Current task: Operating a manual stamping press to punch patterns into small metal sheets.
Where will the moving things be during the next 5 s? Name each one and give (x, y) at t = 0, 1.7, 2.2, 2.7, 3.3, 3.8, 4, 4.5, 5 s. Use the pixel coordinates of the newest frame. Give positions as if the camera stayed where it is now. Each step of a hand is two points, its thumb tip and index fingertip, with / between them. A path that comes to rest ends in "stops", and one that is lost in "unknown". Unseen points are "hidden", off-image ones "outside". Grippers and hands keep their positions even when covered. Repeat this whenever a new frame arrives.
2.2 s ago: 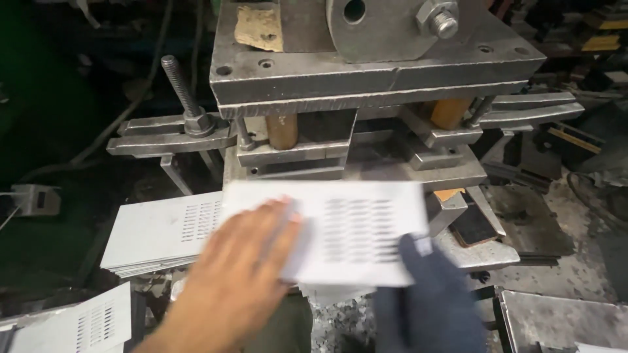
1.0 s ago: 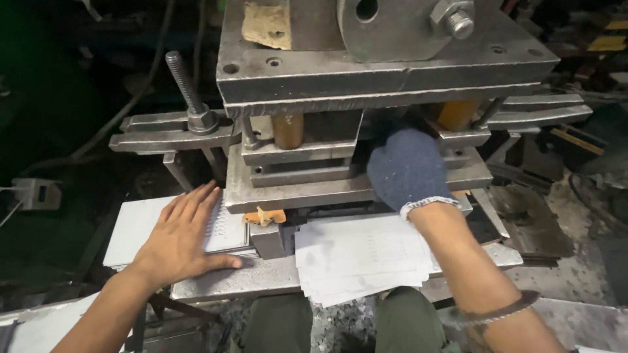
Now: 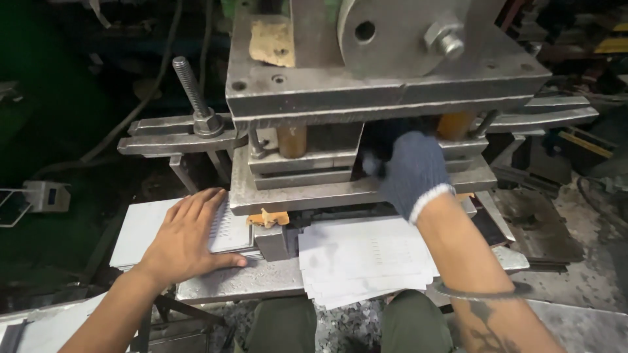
slotted metal sheet: (379, 143) (357, 254) stops
slotted metal sheet: (162, 229) (179, 224) (238, 295) (365, 192) (358, 158) (359, 151) (364, 170) (384, 142) (374, 142)
left hand: (248, 263)/(221, 185) (226, 270)/(233, 179) (243, 305)/(264, 248) (241, 259)/(222, 184) (253, 260)/(233, 188) stops
right hand: (385, 167)/(396, 174) (366, 324)/(361, 318) unknown

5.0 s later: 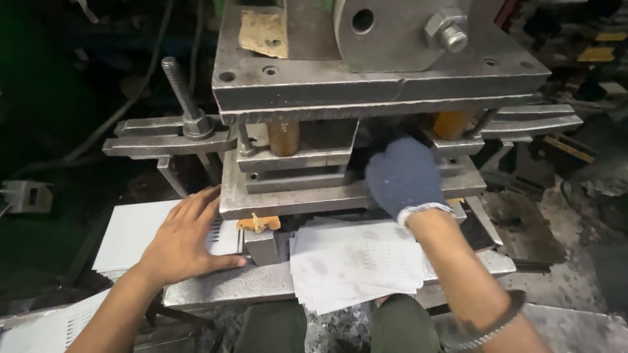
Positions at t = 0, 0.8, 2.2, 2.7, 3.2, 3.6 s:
slotted metal sheet: (371, 143) (367, 150) (335, 265) (317, 263) stops
slotted metal sheet: (154, 235) (154, 235) (148, 235) (42, 249) (308, 194) (342, 134)
left hand: (246, 263)/(224, 190) (245, 266)/(220, 190) (71, 257)/(78, 266) outside/(7, 282) (267, 241)/(284, 232) (231, 220)/(254, 222)
right hand: (381, 156)/(386, 169) (373, 158)/(369, 173) (365, 305)/(354, 311) unknown

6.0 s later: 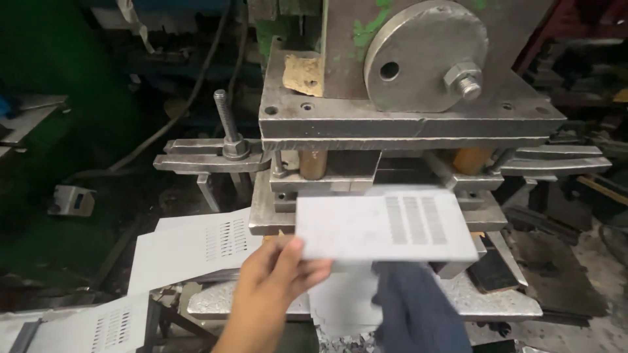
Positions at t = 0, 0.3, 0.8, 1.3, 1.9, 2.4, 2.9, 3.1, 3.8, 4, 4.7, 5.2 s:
slotted metal sheet: (383, 226) (397, 173) (396, 176) (394, 176) (388, 229) (370, 291) (378, 290) (378, 290) (378, 290) (378, 290) (378, 290) hidden
slotted metal sheet: (194, 251) (194, 251) (194, 251) (190, 247) (184, 259) (122, 254) (397, 190) (395, 171) (391, 170) (391, 175) (388, 220) (379, 287)
slotted metal sheet: hidden hidden hidden hidden (232, 245) (232, 245) (232, 245) (232, 245) (232, 245) (200, 248) (145, 285) (340, 260)
left hand: (289, 243)/(305, 250) (282, 221)/(305, 222) (235, 253)/(217, 220) (252, 270)/(220, 215) (103, 285)/(102, 300) (50, 278)/(57, 283) (297, 215)/(324, 221) (249, 219)/(271, 224) (134, 262)/(133, 268) (123, 266)/(128, 268) (69, 299)/(77, 307) (221, 273)/(230, 273)

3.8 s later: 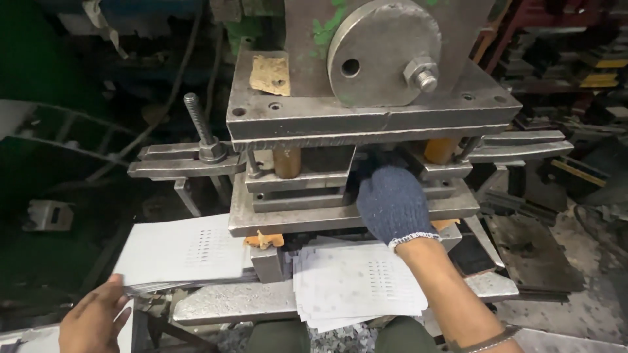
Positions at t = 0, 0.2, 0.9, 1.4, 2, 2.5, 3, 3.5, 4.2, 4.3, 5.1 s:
slotted metal sheet: (367, 167) (367, 172) (366, 215) (363, 281) (363, 281) (363, 281) (363, 281) (363, 281) hidden hidden hidden
slotted metal sheet: (182, 250) (176, 256) (130, 299) (313, 256) (368, 171) (371, 169) (367, 178) (378, 265) (364, 284) stops
slotted metal sheet: hidden hidden (183, 249) (183, 249) (183, 249) (183, 249) (165, 258) (134, 285) (375, 170) (369, 167) (372, 176)
left hand: (117, 277)/(117, 283) (105, 282)/(112, 284) (52, 321)/(62, 329) (205, 281)/(215, 280) (234, 258)/(252, 258) (131, 271)/(115, 280) (85, 295)/(90, 300) (38, 322)/(50, 322) (281, 229)/(300, 227) (256, 237)/(273, 233) (112, 276)/(118, 274)
right hand: (367, 185)/(374, 192) (369, 187)/(376, 192) (391, 259)/(381, 248) (396, 305)/(385, 305) (367, 183)/(375, 191) (372, 179)/(378, 187) (378, 192)/(383, 188) (398, 320)/(393, 307) (377, 194)/(378, 200) (367, 181)/(375, 190) (378, 182)/(381, 187)

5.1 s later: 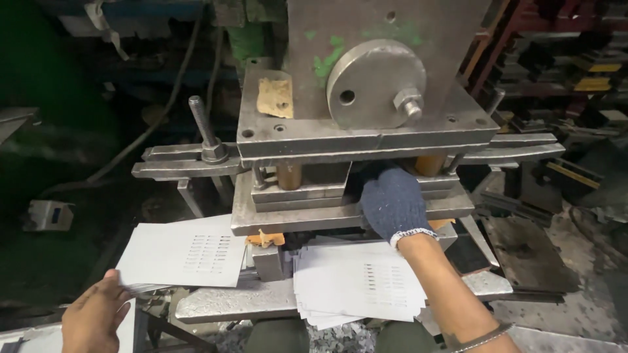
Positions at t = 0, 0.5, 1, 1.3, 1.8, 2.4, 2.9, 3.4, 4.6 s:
slotted metal sheet: (365, 176) (355, 181) (356, 279) (349, 281) (349, 281) (349, 281) (349, 281) hidden hidden
slotted metal sheet: (182, 256) (140, 276) (222, 260) (359, 206) (366, 170) (355, 178) (351, 213) (380, 277) (353, 283)
slotted metal sheet: hidden (176, 252) (176, 252) (176, 252) (176, 252) (166, 260) (157, 286) (273, 259) (356, 177)
left hand: (109, 278)/(115, 276) (57, 304)/(65, 313) (117, 294)/(134, 295) (279, 233)/(294, 232) (179, 268)/(195, 263) (96, 285)/(97, 291) (82, 331)/(87, 338) (170, 278)/(181, 283) (116, 275)/(119, 279)
right hand: (371, 182)/(375, 187) (372, 208)/(363, 212) (385, 305)/(372, 301) (366, 265)/(356, 252) (377, 182)/(382, 192) (365, 185)/(370, 191) (374, 254)/(364, 242) (385, 316)/(373, 303) (363, 185)/(370, 195)

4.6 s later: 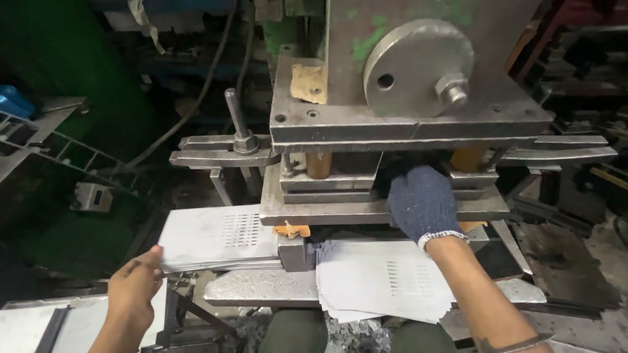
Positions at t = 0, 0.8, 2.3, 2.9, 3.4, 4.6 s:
slotted metal sheet: (394, 172) (389, 269) (389, 280) (389, 280) hidden hidden
slotted metal sheet: (216, 236) (180, 254) (400, 172) (401, 168) (382, 308) (387, 280)
slotted metal sheet: hidden hidden (222, 238) (193, 254) (337, 251) (399, 168)
left hand: (158, 250)/(160, 254) (109, 272)/(119, 279) (163, 257)/(166, 263) (119, 286)/(123, 288) (232, 265)/(236, 259) (166, 255)/(149, 254)
right hand: (401, 181)/(408, 192) (417, 319)/(405, 306) (407, 182)/(414, 192) (404, 203)/(404, 204) (415, 303)/(404, 307) (401, 186)/(408, 197)

